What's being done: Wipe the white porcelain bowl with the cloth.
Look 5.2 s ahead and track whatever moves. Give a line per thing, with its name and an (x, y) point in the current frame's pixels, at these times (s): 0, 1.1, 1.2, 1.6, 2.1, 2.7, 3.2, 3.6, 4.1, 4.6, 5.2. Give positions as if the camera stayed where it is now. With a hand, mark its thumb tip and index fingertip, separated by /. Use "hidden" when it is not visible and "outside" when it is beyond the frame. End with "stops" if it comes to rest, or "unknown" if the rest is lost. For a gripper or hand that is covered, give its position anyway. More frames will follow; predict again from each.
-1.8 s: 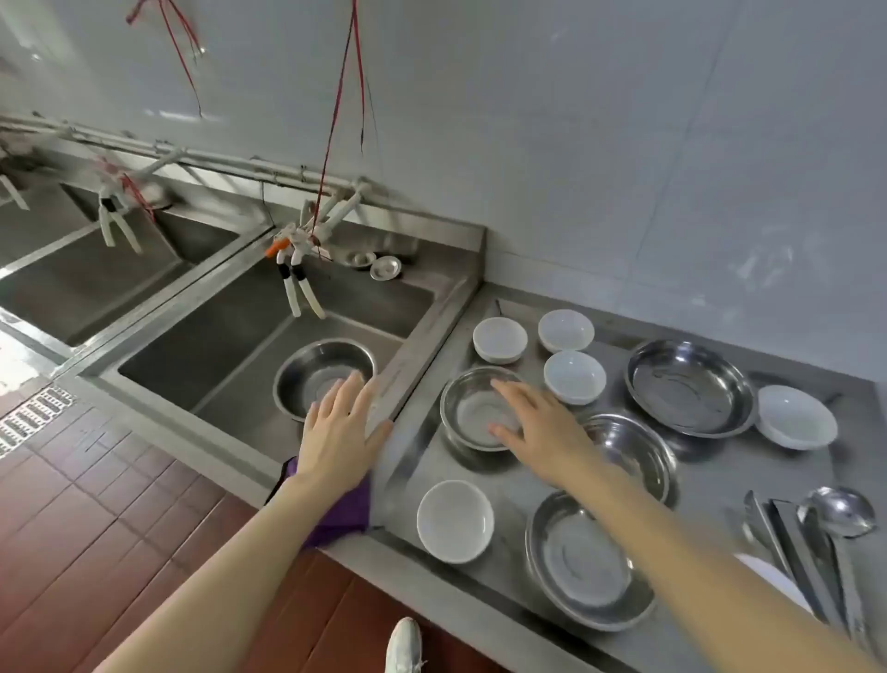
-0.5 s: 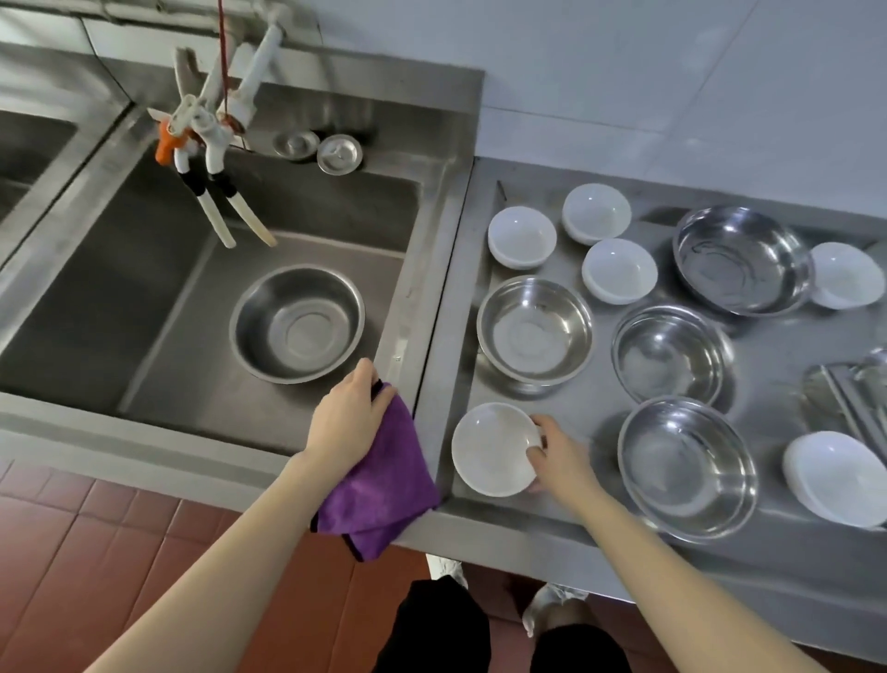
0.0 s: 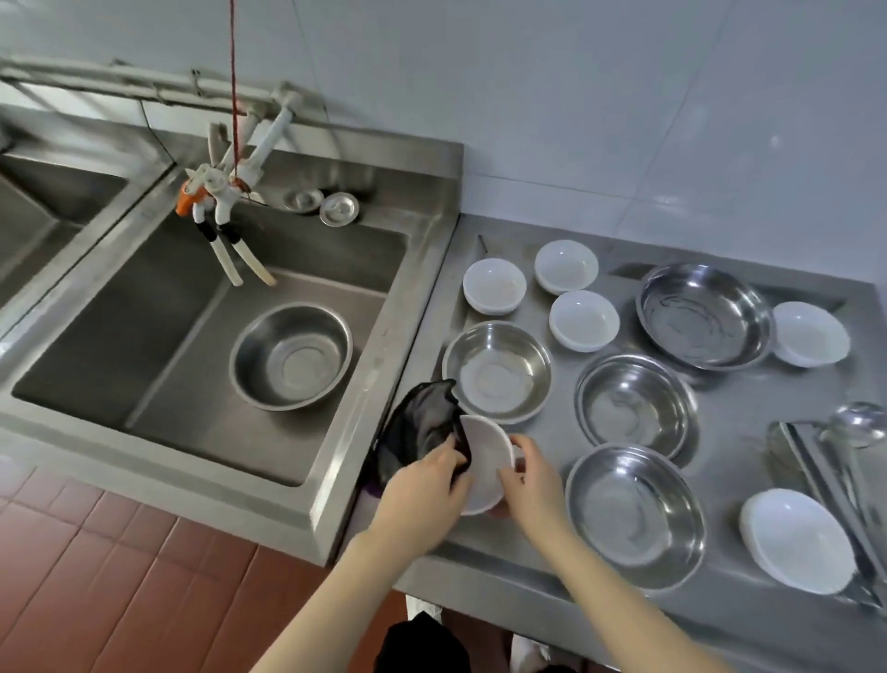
purple and dark gray cloth: (419, 427) (521, 443) (512, 437) (508, 477) (502, 454) (514, 392) (501, 397) (539, 358) (570, 302) (549, 326) (570, 321)
white porcelain bowl: (475, 463) (547, 409) (542, 407) (533, 408) (519, 376) (537, 337) (542, 337) (557, 258) (585, 202) (598, 192) (629, 218)
left hand: (466, 471)/(464, 465) (517, 430)/(507, 402) (511, 426)/(502, 398) (479, 394)/(503, 374) (492, 403)/(496, 373) (477, 360)/(461, 330) (463, 320)/(494, 260) (475, 277)/(507, 255) (504, 262)/(533, 229) (485, 217)/(527, 189) (514, 200)/(557, 197)
right hand: (501, 464)/(499, 439) (565, 428)/(576, 386) (561, 430)/(578, 386) (562, 410)/(553, 367) (540, 398)/(553, 348) (543, 377)/(549, 332) (568, 326)/(537, 281) (580, 288)/(571, 214) (584, 268)/(605, 178) (614, 180)/(620, 123) (656, 217)/(601, 127)

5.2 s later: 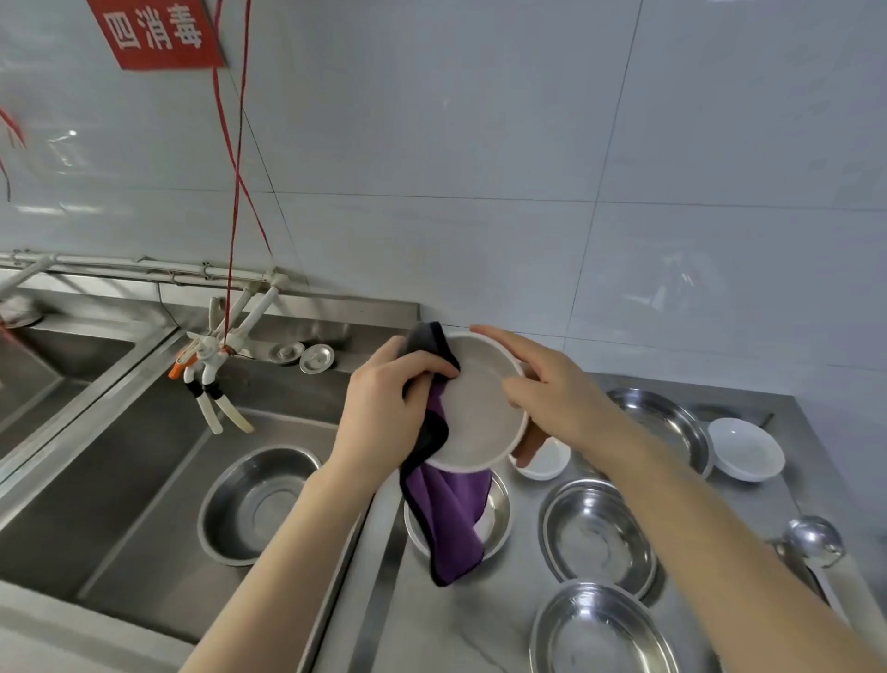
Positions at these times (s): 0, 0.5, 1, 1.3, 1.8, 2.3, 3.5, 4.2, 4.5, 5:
purple and dark gray cloth: (441, 479) (443, 486) (467, 465) (452, 472) (469, 468) (452, 468) (483, 445) (482, 402) (494, 432) (508, 436)
white porcelain bowl: (470, 401) (486, 446) (472, 390) (483, 414) (486, 384) (455, 381) (483, 401) (505, 368) (517, 368) (512, 381)
left hand: (419, 374)/(449, 371) (449, 406)/(474, 411) (435, 406)/(457, 374) (437, 385)/(471, 380) (440, 395)/(462, 389) (419, 401)/(446, 394) (490, 376)/(449, 412) (511, 432)/(520, 404) (508, 404)/(506, 412) (539, 426)/(522, 395)
right hand: (516, 386)/(466, 328) (523, 407)/(464, 377) (513, 407)/(518, 343) (521, 394)/(476, 358) (534, 377)/(507, 332) (482, 401)/(496, 337) (520, 410)/(492, 355) (542, 385)/(527, 335) (548, 384)/(530, 327) (536, 400)/(523, 358)

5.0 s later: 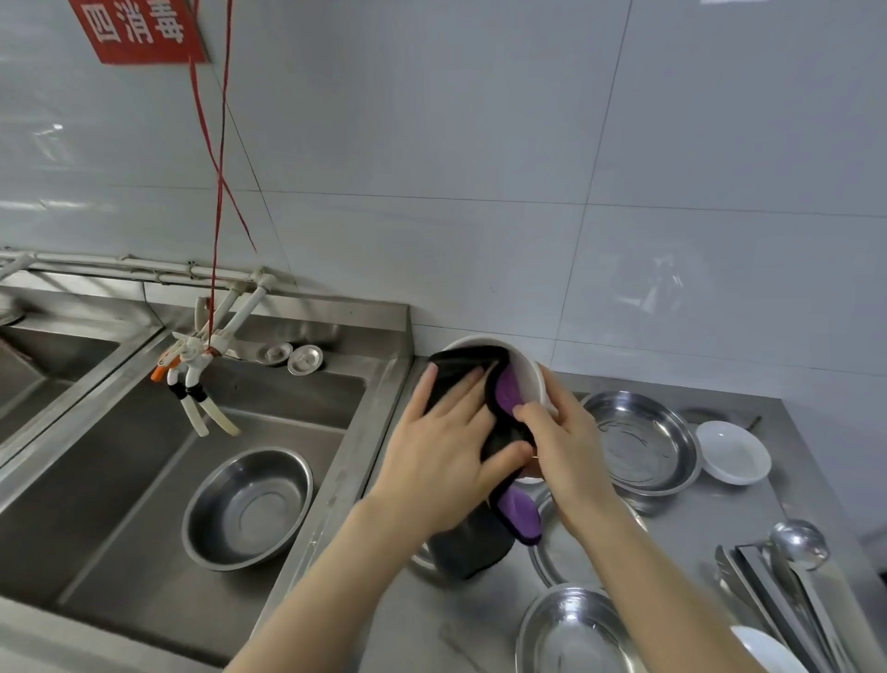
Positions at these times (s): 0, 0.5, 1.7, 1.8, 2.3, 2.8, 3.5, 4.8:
purple and dark gray cloth: (492, 444) (498, 443) (489, 497) (483, 482) (477, 465) (485, 430) (469, 443) (474, 470)
white porcelain bowl: (496, 389) (491, 387) (510, 389) (512, 383) (507, 368) (496, 363) (475, 369) (497, 399)
left hand: (523, 435)/(507, 402) (527, 456)/(534, 452) (497, 414)/(499, 420) (476, 398)/(477, 387) (469, 353)/(457, 348) (459, 380)/(454, 372) (427, 371)/(424, 367) (441, 372)/(447, 367)
right hand: (521, 408)/(508, 365) (524, 412)/(508, 380) (537, 413)/(534, 363) (536, 415)/(537, 358) (535, 408)/(539, 341) (538, 382)/(533, 318) (526, 381)/(530, 321) (550, 406)/(533, 357)

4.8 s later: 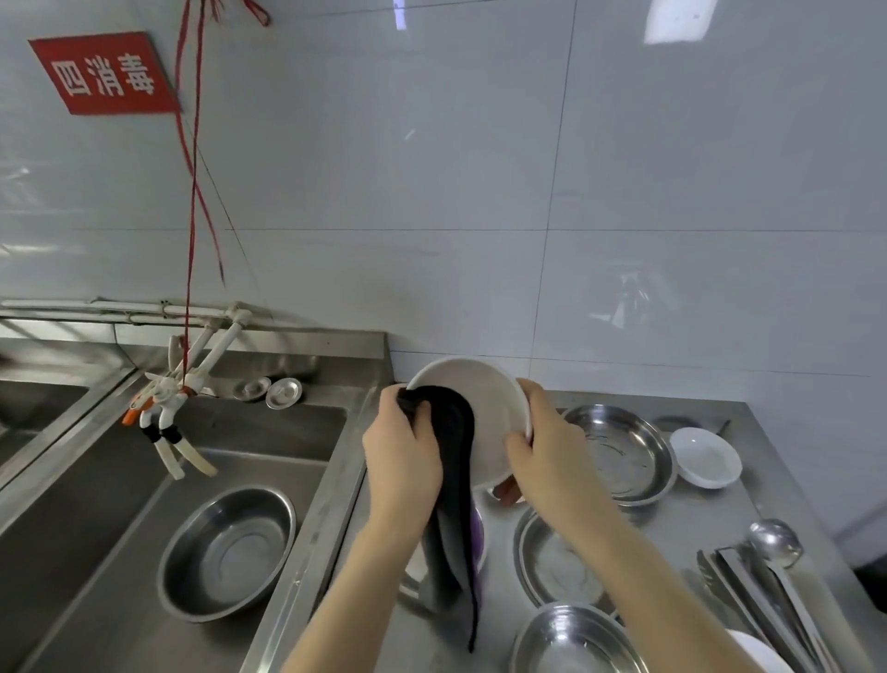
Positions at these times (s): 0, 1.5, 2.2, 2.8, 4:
purple and dark gray cloth: (450, 493) (472, 446) (476, 423) (491, 417) (472, 440)
white porcelain bowl: (468, 420) (491, 399) (517, 362) (532, 342) (509, 370)
left hand: (414, 398)/(419, 392) (460, 342)/(486, 300) (467, 340)/(474, 283) (472, 359)/(460, 297) (481, 292)/(514, 273)
right hand: (519, 425)/(500, 378) (492, 378)/(467, 382) (554, 334)/(510, 321) (587, 324)/(530, 310) (506, 347)/(482, 343)

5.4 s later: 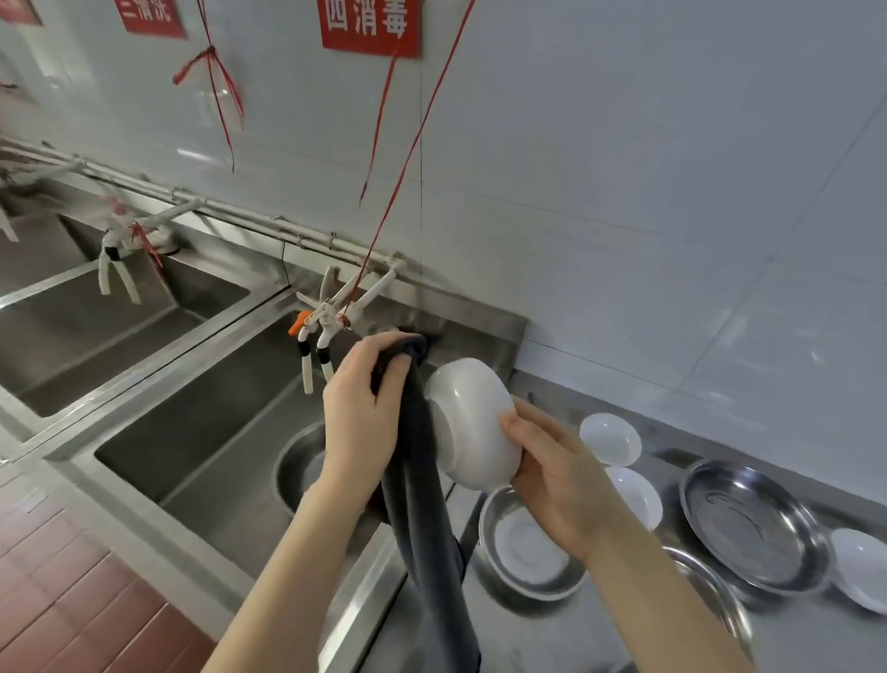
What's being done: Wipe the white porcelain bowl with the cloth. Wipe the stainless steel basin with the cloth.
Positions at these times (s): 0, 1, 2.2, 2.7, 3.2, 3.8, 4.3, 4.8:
purple and dark gray cloth: (420, 500) (415, 539) (416, 549) (470, 506) (536, 473) (614, 474) (602, 521) (605, 506)
white porcelain bowl: (471, 423) (504, 637) (544, 634) stops
small stainless steel basin: (531, 544) (531, 544) (537, 533) (538, 527) (604, 473) (667, 438) (697, 429) (718, 417)
left hand: (401, 358)/(415, 335) (429, 559)/(441, 511) (397, 541)/(398, 531) (479, 408)/(478, 405) (591, 526)/(606, 514) (642, 515)/(645, 510) (646, 492)/(632, 480) (650, 461)/(641, 452)
right hand: (503, 418)/(471, 402) outside (580, 572)/(589, 560) (568, 559)/(581, 511) (628, 521)/(627, 478) (705, 481)/(700, 463) (737, 483)/(729, 464) (758, 452)/(762, 395)

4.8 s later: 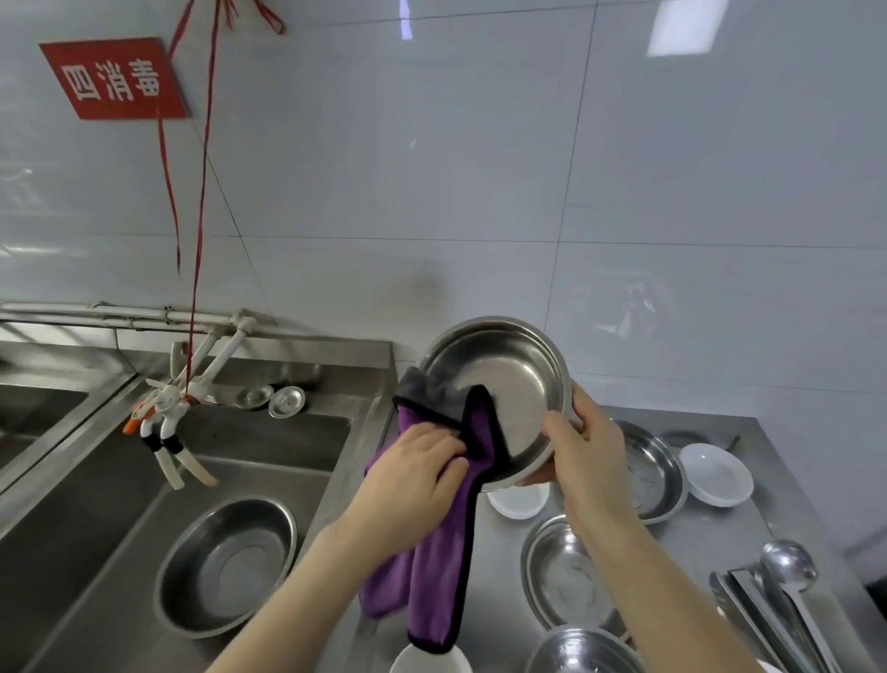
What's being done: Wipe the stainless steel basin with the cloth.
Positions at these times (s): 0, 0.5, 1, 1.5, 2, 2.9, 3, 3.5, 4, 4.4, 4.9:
purple and dark gray cloth: (441, 513) (449, 462) (441, 499) (484, 511) (413, 458) (416, 453) (424, 472) (417, 464) (405, 484) (448, 549) (422, 478)
small stainless steel basin: (492, 402) (489, 399) (490, 400) (492, 389) (487, 414) (489, 438) (488, 449) (473, 426) (495, 466) (475, 430) (441, 388)
left hand: (464, 457)/(469, 448) (500, 470)/(504, 456) (450, 436)/(435, 384) (482, 446)/(451, 402) (429, 412)/(444, 380) (436, 430)/(455, 393) (434, 455)/(449, 412) (422, 446)/(421, 410) (437, 432)/(457, 408) (442, 469)/(437, 442) (420, 430)/(411, 405)
right hand: (544, 420)/(532, 370) (537, 452)/(530, 433) (531, 437)/(534, 394) (534, 451)/(540, 396) (550, 425)/(518, 383) (556, 421)/(518, 395) (547, 424)/(514, 394) (533, 442)/(509, 385) (558, 425)/(514, 391) (541, 438)/(506, 390) (509, 407)/(516, 379)

